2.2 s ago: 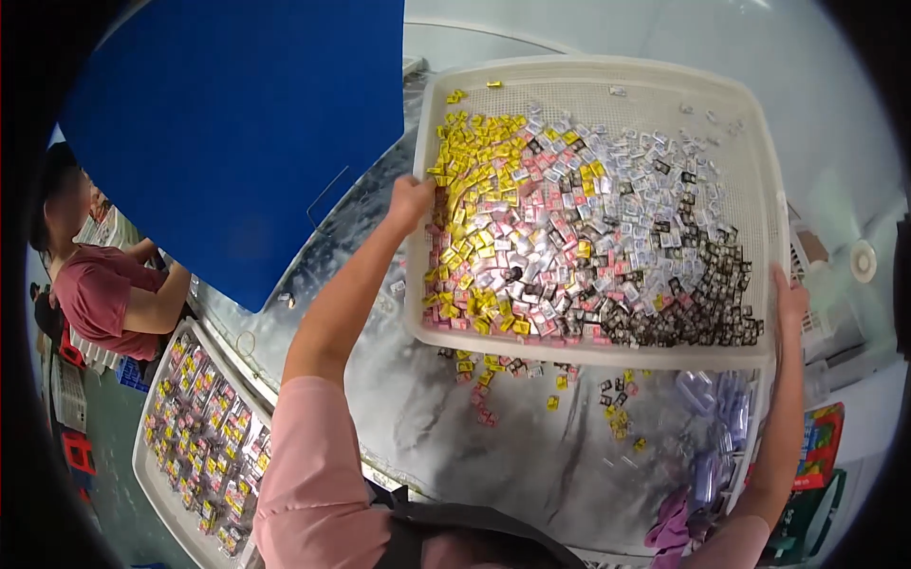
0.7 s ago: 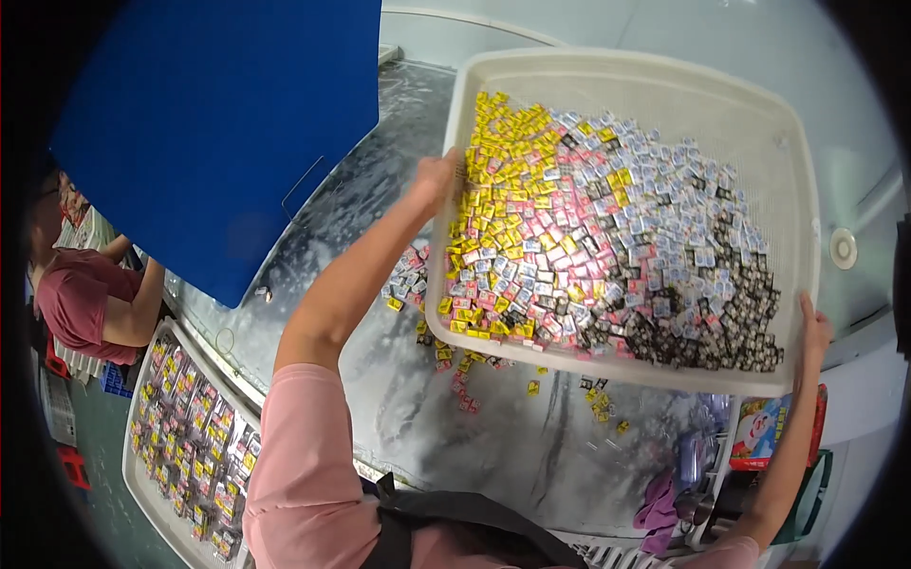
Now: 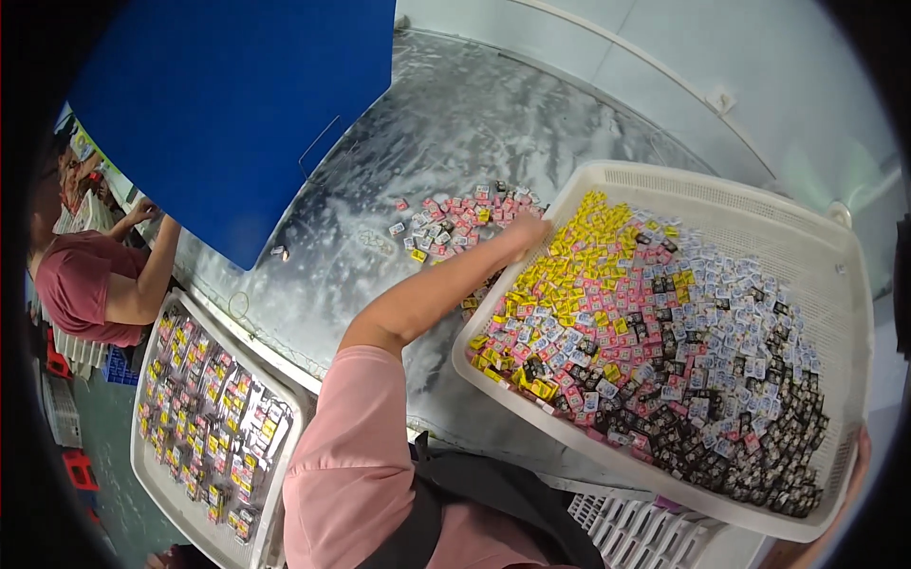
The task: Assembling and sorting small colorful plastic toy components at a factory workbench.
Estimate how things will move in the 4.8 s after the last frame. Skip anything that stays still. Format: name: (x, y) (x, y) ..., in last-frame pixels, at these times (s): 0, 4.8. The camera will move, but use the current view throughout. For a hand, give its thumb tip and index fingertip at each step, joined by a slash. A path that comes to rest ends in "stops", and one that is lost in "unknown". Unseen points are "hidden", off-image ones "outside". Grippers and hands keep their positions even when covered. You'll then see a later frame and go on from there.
white perforated plastic tray: (676, 341) (777, 363)
heap of small pink, yellow, black and white toy pieces: (648, 341) (477, 294)
left hand: (551, 221)/(540, 231) (449, 314)/(533, 345)

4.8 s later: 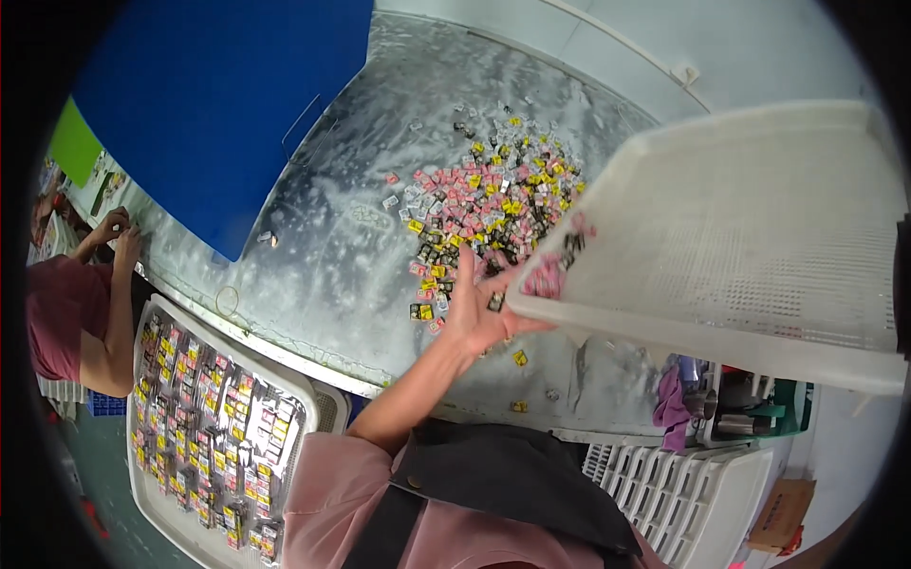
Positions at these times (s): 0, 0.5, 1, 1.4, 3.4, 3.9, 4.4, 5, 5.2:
white perforated plastic tray: (740, 242) (730, 271) (757, 350) (730, 459) hidden outside stops
heap of small pink, yellow, black and white toy pieces: (491, 211) (491, 211) (491, 211) (491, 211) (491, 211) (491, 211) (552, 344) (552, 343) (542, 342)
left hand: (461, 253)/(534, 275) (503, 298)/(525, 296) (476, 317)/(485, 296) (443, 342)/(455, 323) (607, 533)/(631, 516) (494, 480)/(476, 440) (516, 459)/(505, 425) (476, 370)/(448, 337) (448, 284)/(420, 251)

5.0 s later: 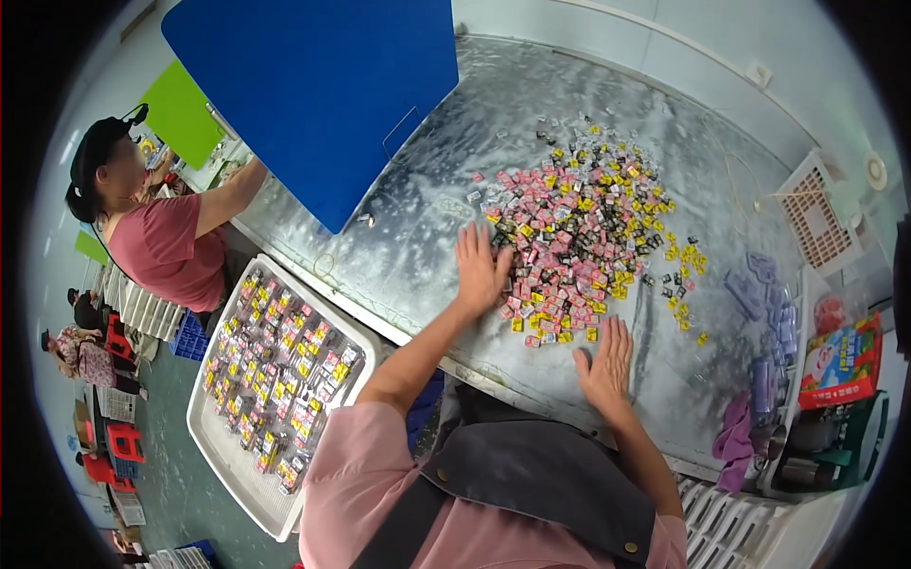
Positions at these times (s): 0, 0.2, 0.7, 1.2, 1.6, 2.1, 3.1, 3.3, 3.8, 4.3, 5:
left hand: (508, 252)/(484, 226) (484, 198)/(462, 182) (494, 230)/(483, 209) (441, 268)/(442, 267) (437, 288)/(436, 280) (436, 291)/(435, 284) (436, 300)/(431, 295) (435, 302)/(432, 299) (432, 301)/(428, 295) (430, 306)/(427, 296) (434, 310)/(428, 296)
right hand: (577, 354)/(609, 321) (579, 356)/(607, 323) (577, 354)/(605, 323) (595, 340)/(612, 313) (600, 336)/(618, 309) (595, 341)/(615, 314) (594, 345)/(613, 317) (593, 346)/(611, 318) (587, 346)/(606, 316) (586, 352)/(606, 322) (582, 356)/(608, 326)

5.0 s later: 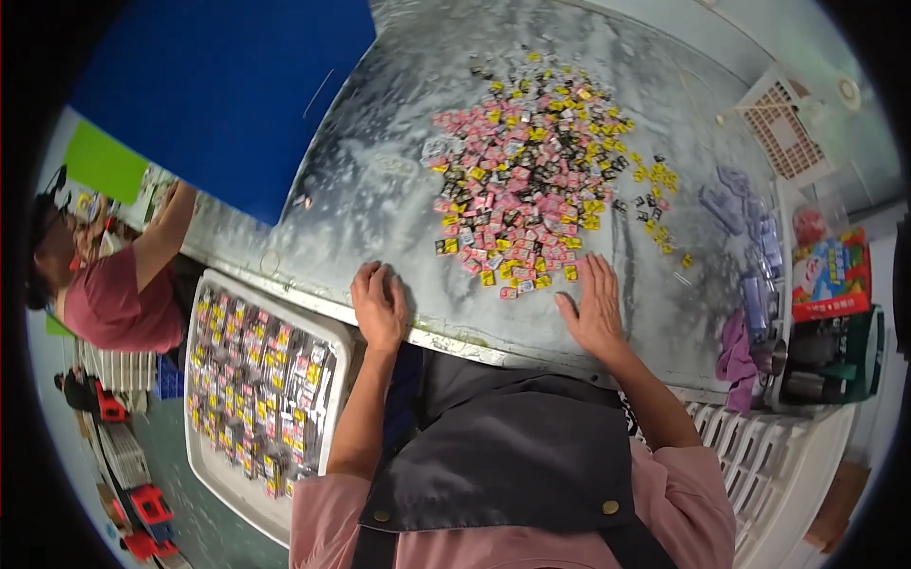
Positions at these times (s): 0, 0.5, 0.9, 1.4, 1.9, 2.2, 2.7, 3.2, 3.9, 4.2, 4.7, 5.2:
heap of small pink, yellow, black and white toy pieces: (527, 185) (527, 185) (527, 185) (527, 185) (527, 185) (527, 185) (527, 185) (522, 164) (518, 168) (518, 175) (526, 189) (513, 202)
left hand: (394, 281)/(384, 268) (391, 283)/(381, 269) (387, 282)/(377, 268) (397, 288)/(383, 270) (546, 271)/(556, 245) (652, 259)/(665, 244) (622, 256)/(634, 236) (577, 277)/(596, 249) (539, 254)/(536, 211) (547, 271)/(548, 239) (489, 143)/(481, 132) (512, 77)/(499, 71)
right hand: (563, 297)/(584, 260) (552, 276)/(581, 244) (653, 258)/(674, 243) (668, 247)/(671, 225) (688, 253)/(689, 251) (690, 267)/(690, 266) (677, 256)/(676, 252) (661, 206)/(670, 190) (568, 250)/(578, 221) (572, 263)/(576, 239) (611, 157)/(615, 144) (594, 100)/(600, 96)

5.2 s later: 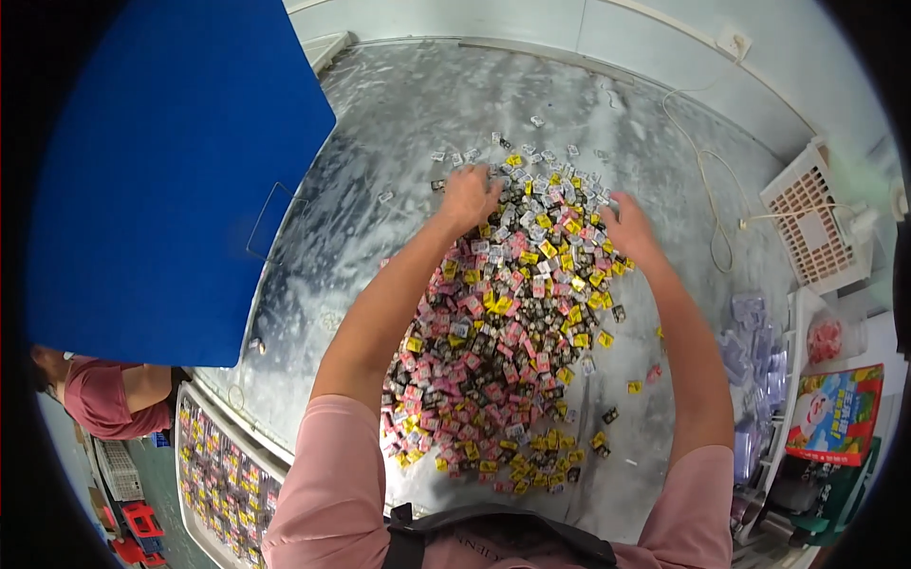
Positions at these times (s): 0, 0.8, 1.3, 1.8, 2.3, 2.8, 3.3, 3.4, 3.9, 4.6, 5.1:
heap of small pink, yellow, black and white toy pieces: (498, 327) (510, 347) (509, 345) (504, 353) (499, 357) (499, 355) (504, 363) (503, 362) (488, 366) (496, 339) (505, 349)
left hand: (500, 183)/(486, 169) (555, 199)/(548, 213) (513, 179)/(504, 172) (543, 202)/(531, 196) (498, 289)/(497, 220) (511, 293)/(521, 227) (522, 279)/(524, 246) (523, 290)/(525, 254) (484, 440)/(494, 395) (486, 419)/(471, 368) (541, 436)/(543, 398)
right hand: (603, 208)/(612, 197) (566, 200)/(566, 221) (602, 183)/(602, 179) (564, 199)/(571, 196) (565, 297)/(574, 238) (541, 288)/(542, 234) (530, 266)/(524, 225) (532, 279)/(525, 232) (525, 435)/(520, 391) (504, 409)/(528, 364) (635, 411)/(637, 390)

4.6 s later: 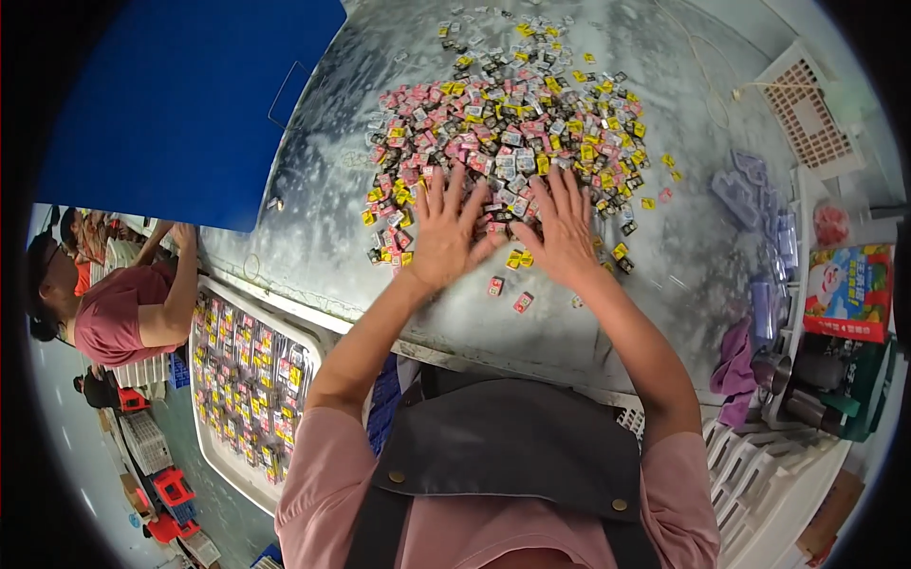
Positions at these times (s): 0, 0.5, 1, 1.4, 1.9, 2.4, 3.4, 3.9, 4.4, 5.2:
heap of small pink, yellow, black and white toy pieces: (505, 156) (514, 161) (524, 161) (516, 161) (512, 157) stops
small yellow toy piece: hidden hidden hidden hidden hidden (576, 283) (576, 283) (576, 283) (597, 298) (591, 318)
left hand: (501, 240)/(483, 182) (557, 258)/(555, 210) (602, 271)/(617, 238) (581, 259)/(589, 224) (548, 274)/(554, 238) (507, 290)/(502, 256) (535, 301)/(534, 284) (544, 314)/(546, 290) (542, 312)/(549, 279) (551, 310)/(563, 283)
right hand: (518, 226)/(538, 178) (647, 221)/(646, 200) (642, 312)/(646, 290) (638, 319)/(639, 299) (560, 274)/(567, 236) (570, 323)/(582, 287) (567, 311)/(570, 288) (575, 308)/(578, 287) (595, 302)/(598, 290) (583, 324)/(591, 299)

